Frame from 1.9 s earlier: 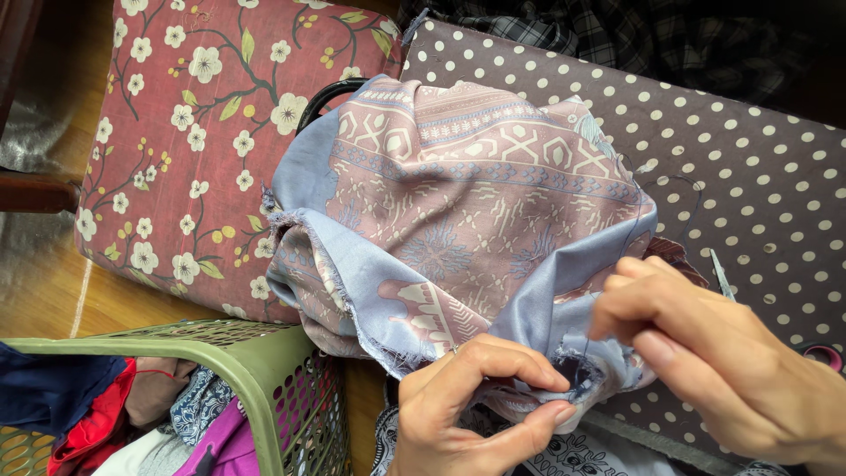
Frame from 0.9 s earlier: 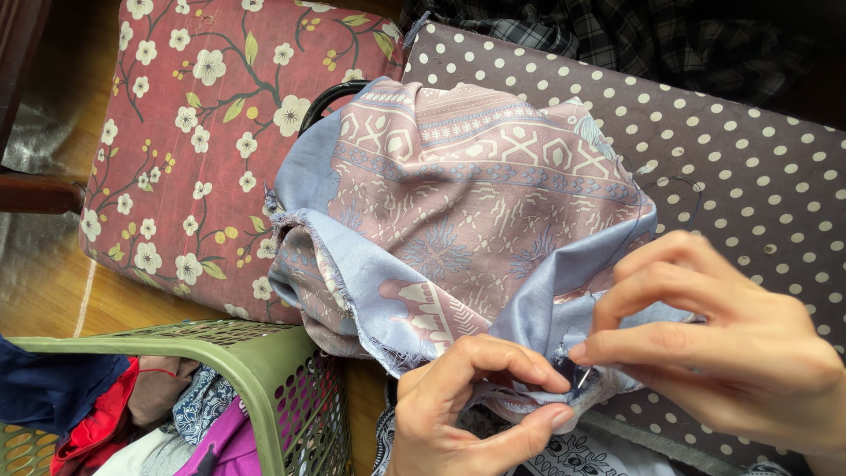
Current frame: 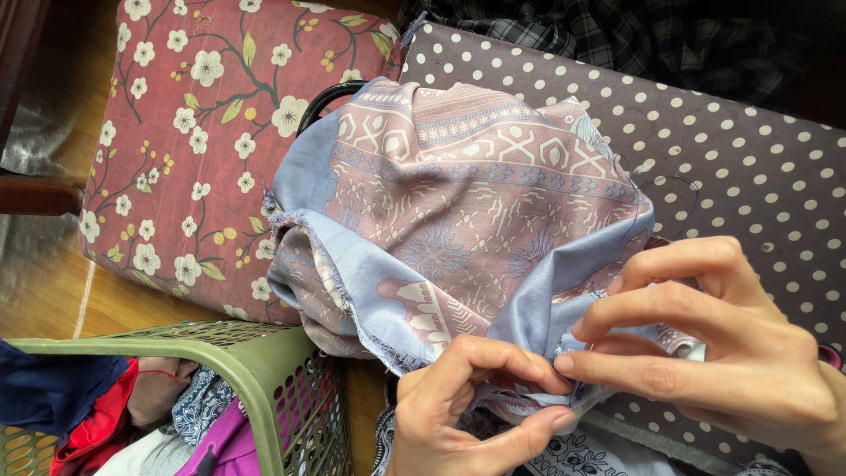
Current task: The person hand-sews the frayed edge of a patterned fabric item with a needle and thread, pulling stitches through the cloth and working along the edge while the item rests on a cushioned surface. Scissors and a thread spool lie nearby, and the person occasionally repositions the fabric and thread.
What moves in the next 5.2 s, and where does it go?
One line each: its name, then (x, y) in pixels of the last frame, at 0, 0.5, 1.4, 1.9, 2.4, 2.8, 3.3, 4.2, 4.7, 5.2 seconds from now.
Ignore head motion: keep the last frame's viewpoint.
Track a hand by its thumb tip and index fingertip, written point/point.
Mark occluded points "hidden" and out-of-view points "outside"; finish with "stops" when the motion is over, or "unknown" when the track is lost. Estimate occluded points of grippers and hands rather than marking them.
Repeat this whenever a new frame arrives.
sewing needle with dark thread: (575, 385) (576, 378) (571, 379) (568, 380) (559, 375) (564, 357) (587, 393) (590, 386) (591, 383) (596, 382)
left hand: (562, 417)/(532, 370) (556, 413)/(525, 367) (548, 402)/(517, 367) (564, 421)/(529, 359) (576, 390)/(534, 346) (578, 390)/(535, 350) (578, 389)/(538, 347) (581, 396)/(516, 353) (556, 403)/(511, 346) (566, 393)/(517, 366)
right hand: (590, 369)/(564, 356) (633, 391)/(581, 346) (620, 397)/(606, 360) (583, 389)/(577, 373) (580, 390)/(572, 372) (588, 373)/(579, 354) (593, 387)/(592, 371) (620, 348)/(614, 337) (605, 379)/(603, 372) (607, 385)/(613, 369)

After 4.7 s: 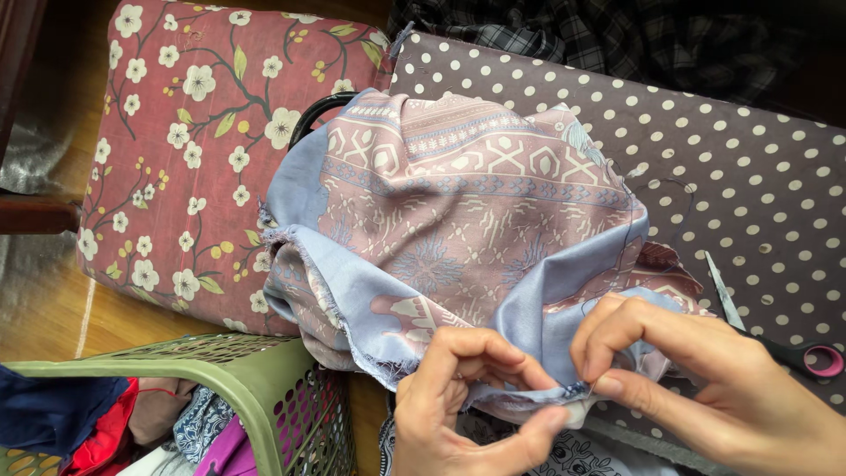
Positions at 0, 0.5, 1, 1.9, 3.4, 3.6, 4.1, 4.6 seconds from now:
sewing needle with dark thread: (588, 394) (593, 393) (591, 416) (613, 422) (587, 409) (597, 403) (593, 467) hidden
left hand: (554, 415)/(507, 358) (563, 405)/(513, 379) (568, 421)/(512, 356) (574, 404)/(505, 390) (581, 415)/(537, 380) (577, 419)/(551, 388) (590, 403)/(530, 452) (579, 425)/(553, 442)
right hand: (602, 390)/(600, 383) (604, 396)/(609, 380) (605, 406)/(607, 391) (624, 415)/(627, 395) (603, 416)/(602, 393) (616, 406)/(622, 379) (621, 449)/(628, 428) (639, 464)/(627, 450)

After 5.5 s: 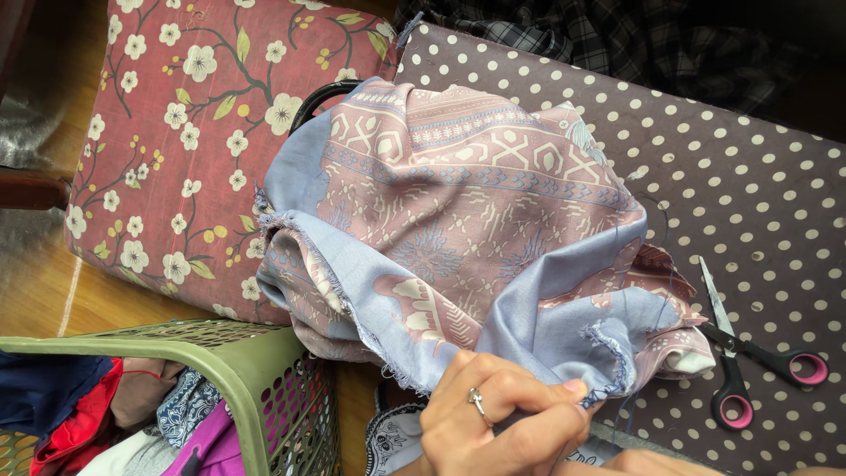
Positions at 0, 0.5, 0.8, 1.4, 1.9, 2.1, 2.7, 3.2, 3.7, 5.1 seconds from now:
pink and blue patterned fabric: (456, 246) (460, 248) (459, 248) (459, 248) (460, 246) (460, 250) (456, 259) (443, 266) (452, 256) (465, 263)
sewing needle with dark thread: hidden hidden (595, 418) (618, 410) (626, 401) (623, 386) (558, 397) (617, 290) hidden hidden
left hand: (583, 409)/(573, 411) (590, 413)/(578, 417) (594, 410)/(570, 412) (591, 416)/(572, 407) (569, 418)/(553, 404) (563, 404)/(548, 404) (550, 388)/(534, 381) (553, 393)/(536, 391) (548, 385)/(529, 368) (496, 442)/(480, 451)
right hand: (620, 465)/(610, 452) (638, 451)/(642, 433) (604, 405)/(619, 384) (624, 397)/(635, 375) (637, 390)/(641, 371) (635, 386)/(639, 365) (577, 382)/(593, 374) (636, 294)/(624, 280) (814, 71)/(842, 57) (718, 133)/(696, 123)

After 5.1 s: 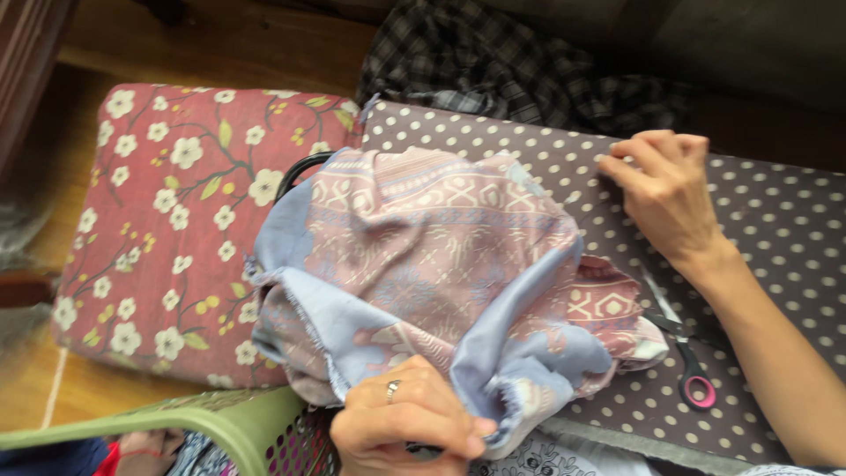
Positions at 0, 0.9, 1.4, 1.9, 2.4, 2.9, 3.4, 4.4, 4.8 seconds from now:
pink and blue patterned fabric: (434, 284) (437, 284) (438, 284) (433, 285) (434, 285) (434, 285) (422, 284) (418, 307) (418, 314)
left hand: (480, 437)/(463, 441) (484, 411)/(464, 384) (491, 405)/(478, 383) (492, 404)/(487, 393) (474, 397)/(476, 380) (489, 402)/(473, 375) (505, 393)/(489, 355) (482, 361)/(490, 350) (507, 367)/(498, 349)
right hand: (626, 164)/(607, 158) (568, 410)/(550, 374) (576, 402)/(569, 371) (589, 404)/(587, 370) (600, 379)/(594, 355) (602, 374)/(594, 349) (526, 378)/(490, 340) (572, 290)/(561, 288) (586, 281)/(572, 269)

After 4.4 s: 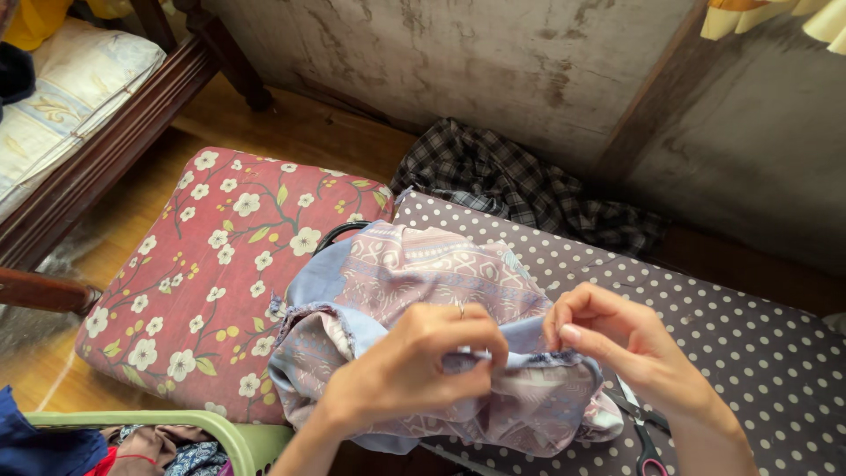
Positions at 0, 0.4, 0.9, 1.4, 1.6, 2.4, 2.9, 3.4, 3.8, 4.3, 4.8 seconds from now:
left hand: (488, 373)/(497, 363) (511, 375)/(505, 360) (522, 372)/(518, 353) (515, 378)/(509, 365) (521, 395)/(515, 383) (531, 382)/(520, 375) (525, 385)/(510, 376) (535, 388)/(515, 391) (526, 369)/(521, 361) (522, 386)/(527, 353) (420, 317)/(408, 312)
right hand: (566, 336)/(557, 335) (578, 333)/(566, 323) (590, 325)/(586, 315) (595, 324)/(593, 315) (594, 331)/(594, 318) (612, 332)/(613, 320) (615, 339)/(617, 320) (615, 371)/(621, 351) (577, 459)/(567, 424) (560, 457)/(538, 404) (670, 415)/(654, 416)

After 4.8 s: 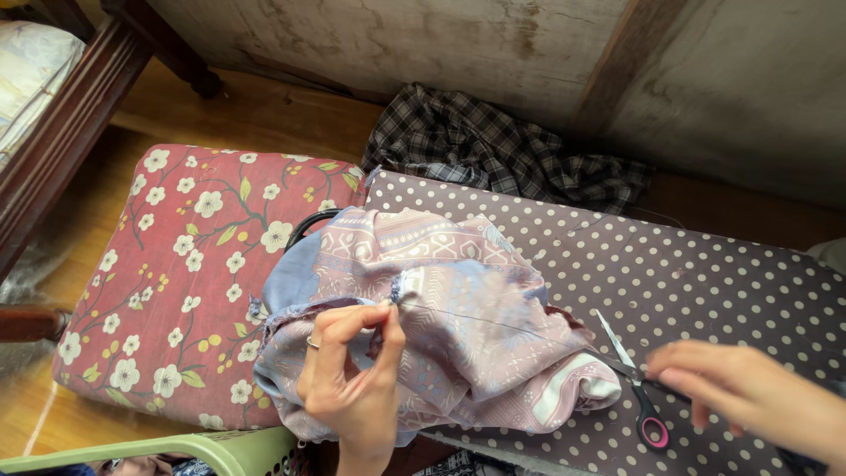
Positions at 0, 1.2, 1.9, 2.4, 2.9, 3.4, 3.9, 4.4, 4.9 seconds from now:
pink and blue patterned fabric: (430, 315) (386, 338) (384, 348) (397, 310) (409, 313) (413, 313) (417, 316) stops
sewing needle with dark thread: (640, 373) hidden hidden hidden (565, 401) (546, 391) (538, 409) stops
left hand: (393, 313)/(378, 310) (473, 422)/(456, 408) (479, 460)/(464, 443) (510, 409)/(460, 418) (502, 411)/(499, 389) (498, 410)/(493, 393) (497, 403)/(492, 384) stops
right hand: (661, 370)/(646, 372) (526, 399)/(512, 392) (547, 416)/(536, 412) (554, 398)/(548, 395) (558, 380)/(554, 378) (551, 375)/(558, 367) (568, 412)/(567, 402) (568, 420)/(563, 398) (562, 413)/(561, 398)

